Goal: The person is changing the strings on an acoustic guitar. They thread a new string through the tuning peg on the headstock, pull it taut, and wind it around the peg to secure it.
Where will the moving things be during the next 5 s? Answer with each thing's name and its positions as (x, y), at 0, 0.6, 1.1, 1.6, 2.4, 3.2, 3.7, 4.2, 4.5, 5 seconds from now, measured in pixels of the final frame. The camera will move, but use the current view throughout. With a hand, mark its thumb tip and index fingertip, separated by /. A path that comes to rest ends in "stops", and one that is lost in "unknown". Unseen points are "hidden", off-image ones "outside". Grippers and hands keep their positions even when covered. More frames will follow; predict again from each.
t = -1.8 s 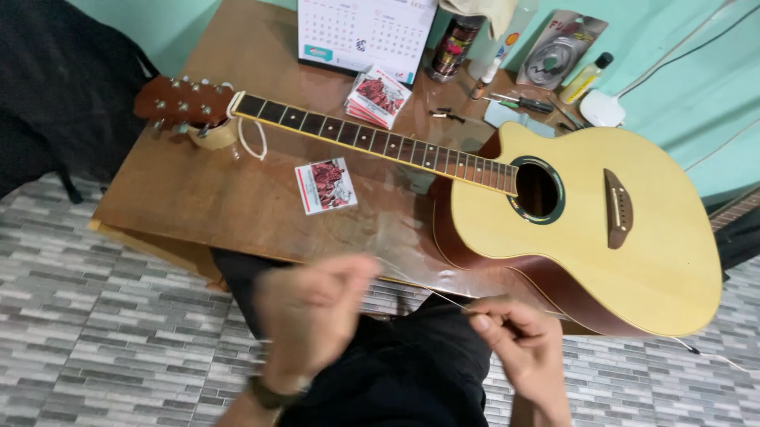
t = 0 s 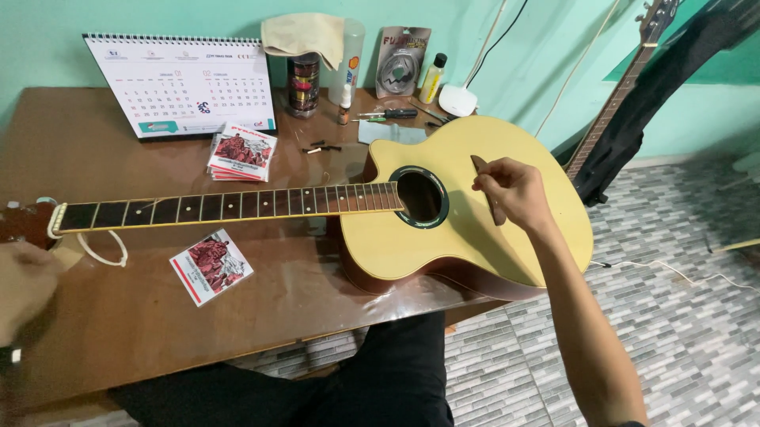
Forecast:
metal guitar string: (267, 213) (289, 253) (302, 199) (283, 220) (305, 218) (303, 225) (332, 246) (290, 194) (310, 187) (278, 188)
left hand: (65, 267)/(54, 257) (419, 237)/(423, 230) (131, 229)/(134, 224) unknown
right hand: (482, 182)/(478, 175) (456, 221)/(444, 217) (508, 168)/(505, 164) (493, 172)/(487, 168) (496, 172)/(493, 171) (494, 171)/(490, 171) (490, 168)/(486, 171) (489, 172)/(490, 174) (490, 171)/(487, 170) (376, 121)/(376, 108)

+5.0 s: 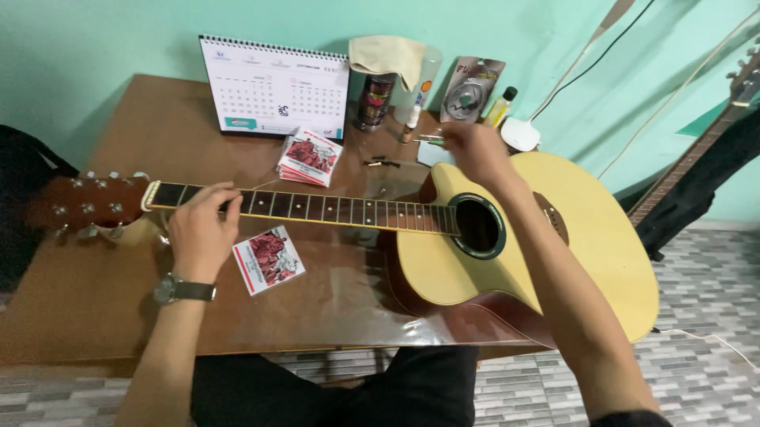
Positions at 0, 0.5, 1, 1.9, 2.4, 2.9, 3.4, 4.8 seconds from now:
metal guitar string: (344, 197) (334, 183) (359, 200) (367, 202) (364, 204) (358, 202) (355, 205) (335, 198)
small black bridge pin: (373, 164) (367, 162) (413, 131) (559, 213) stops
left hand: (238, 199)/(238, 196) (237, 203)/(238, 196) (237, 203)/(238, 197) (234, 206)/(232, 195) (221, 199)/(223, 198) (199, 191)/(204, 196) (191, 193)/(203, 187) (140, 185)/(138, 189)
right hand: (446, 147)/(448, 135) (376, 159)/(376, 156) (424, 136)/(418, 141) (563, 215)/(561, 207) (555, 217)/(552, 213) (558, 215)/(561, 219) stops

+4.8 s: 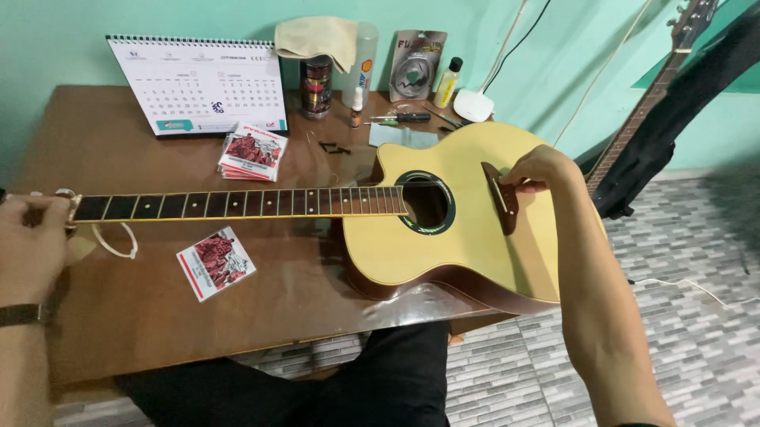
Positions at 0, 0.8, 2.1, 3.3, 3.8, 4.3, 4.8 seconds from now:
metal guitar string: (285, 191) (300, 192) (253, 207) (267, 201) (268, 200) (259, 202) (261, 201)
left hand: (65, 201)/(64, 205) outside (39, 192)/(52, 192) (19, 208)/(19, 199) (37, 206)/(41, 199) (25, 203)/(37, 205) (25, 202)/(37, 203)
right hand: (502, 183)/(511, 186) (531, 186)/(539, 180) (73, 194)/(67, 197) (73, 201)/(69, 199) (77, 197)/(77, 199) (78, 195)/(81, 203) (79, 202)/(81, 211)

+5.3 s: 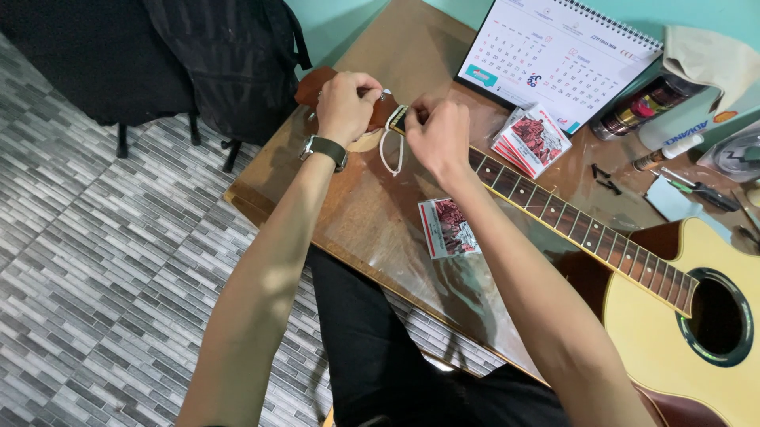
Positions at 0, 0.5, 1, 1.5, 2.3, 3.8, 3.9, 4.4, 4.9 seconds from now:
left hand: (377, 90)/(382, 94) (372, 93)/(381, 94) (369, 94)/(381, 90) (342, 77)/(350, 77) (243, 73)/(238, 76) (264, 82)/(206, 58) (305, 66)/(281, 26) (356, 83)/(352, 84) (338, 81)/(335, 85)
right hand: (417, 116)/(409, 121) (411, 111)/(404, 117) (411, 108)/(411, 118) (420, 119)/(416, 118) (401, 121)/(405, 121) (394, 96)/(386, 97) (396, 97)/(387, 96) (395, 97)/(388, 97) (391, 107)/(390, 104)

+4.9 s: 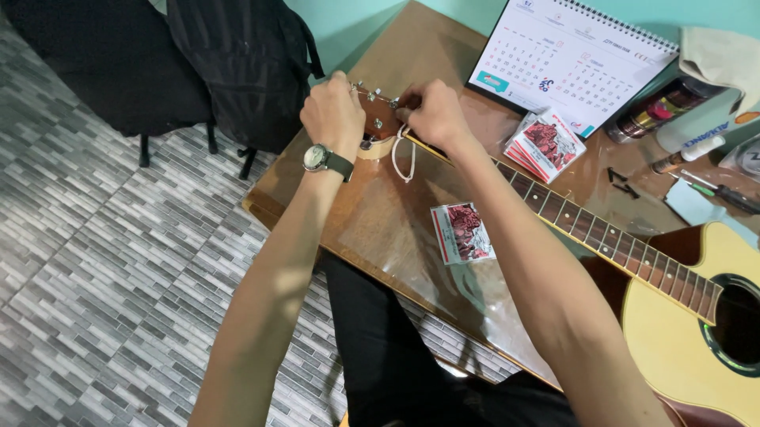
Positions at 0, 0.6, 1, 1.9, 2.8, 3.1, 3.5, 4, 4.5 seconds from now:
left hand: (349, 91)/(346, 95) (357, 105)/(366, 90) (381, 101)/(386, 104) (375, 105)/(378, 101) (357, 107)/(359, 101) (353, 109)/(353, 104) (352, 115)/(352, 109) (350, 123)/(348, 117) (351, 115)/(351, 109)
right hand: (401, 115)/(400, 111) (405, 111)/(399, 115) (384, 139)/(388, 117) (396, 127)/(394, 122) (428, 120)/(421, 116) (431, 123)/(423, 118) (440, 131)/(440, 129) (398, 95)/(393, 95) (395, 94)/(395, 96)

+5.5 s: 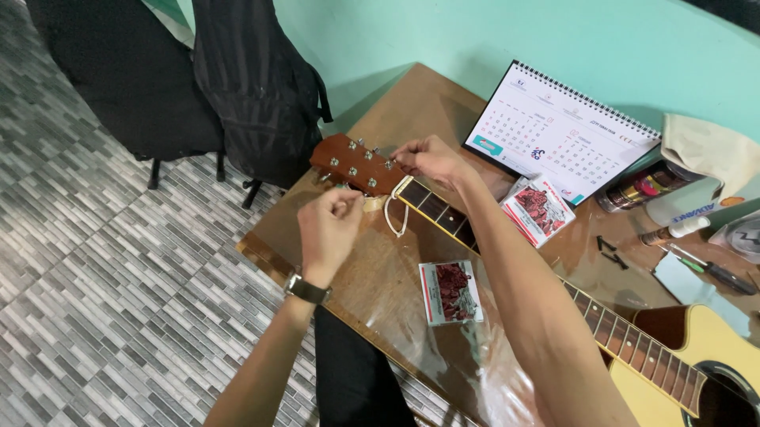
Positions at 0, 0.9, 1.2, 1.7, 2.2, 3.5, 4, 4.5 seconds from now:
metal guitar string: (575, 287) (573, 283) (573, 284) (573, 281) (578, 286) (579, 284) (578, 283) (588, 294)
left hand: (362, 205)/(362, 199) (345, 171)/(347, 168) (380, 190)/(375, 155) (376, 161)/(381, 157) (382, 161)/(386, 160) stops

